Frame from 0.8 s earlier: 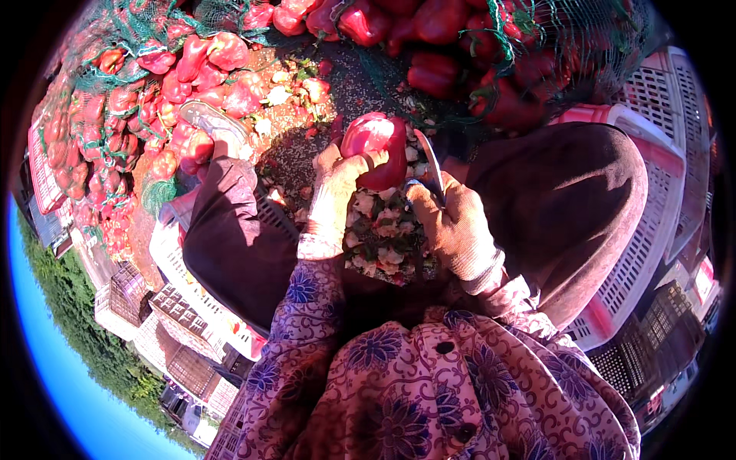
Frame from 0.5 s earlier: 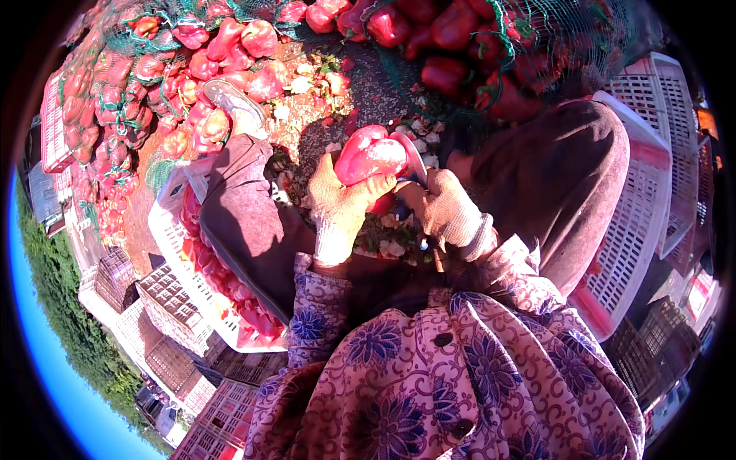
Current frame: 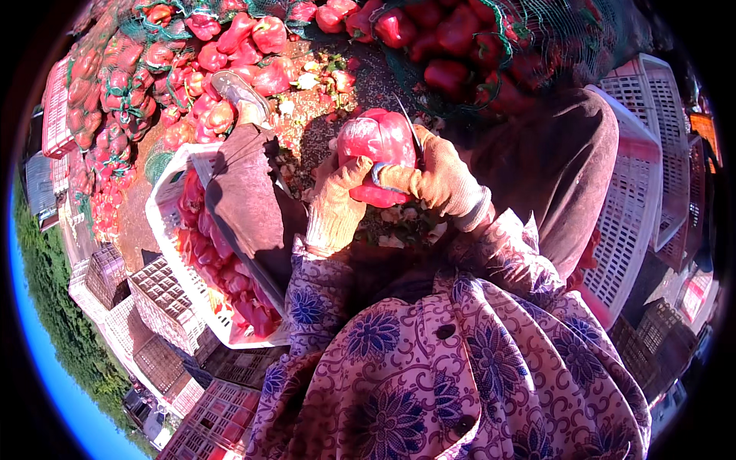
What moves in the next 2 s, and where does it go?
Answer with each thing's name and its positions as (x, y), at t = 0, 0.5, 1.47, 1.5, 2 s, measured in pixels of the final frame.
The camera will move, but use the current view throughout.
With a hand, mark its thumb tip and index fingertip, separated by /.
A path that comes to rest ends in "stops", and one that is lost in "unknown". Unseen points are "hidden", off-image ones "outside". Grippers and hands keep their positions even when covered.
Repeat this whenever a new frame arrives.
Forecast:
red bell pepper: (377, 153) (379, 173) (363, 163) (366, 167) (360, 159)
small curved knife: (419, 144) (420, 151) (408, 137) (398, 147) (383, 176)
left hand: (354, 154)/(358, 134) (351, 162)/(366, 165) (325, 169)/(344, 152) (335, 169)/(354, 153) (346, 157)/(360, 144)
right hand: (377, 172)/(381, 135) (398, 183)/(391, 166) (391, 145)/(397, 126) (386, 150)/(393, 131) (366, 215)/(373, 164)

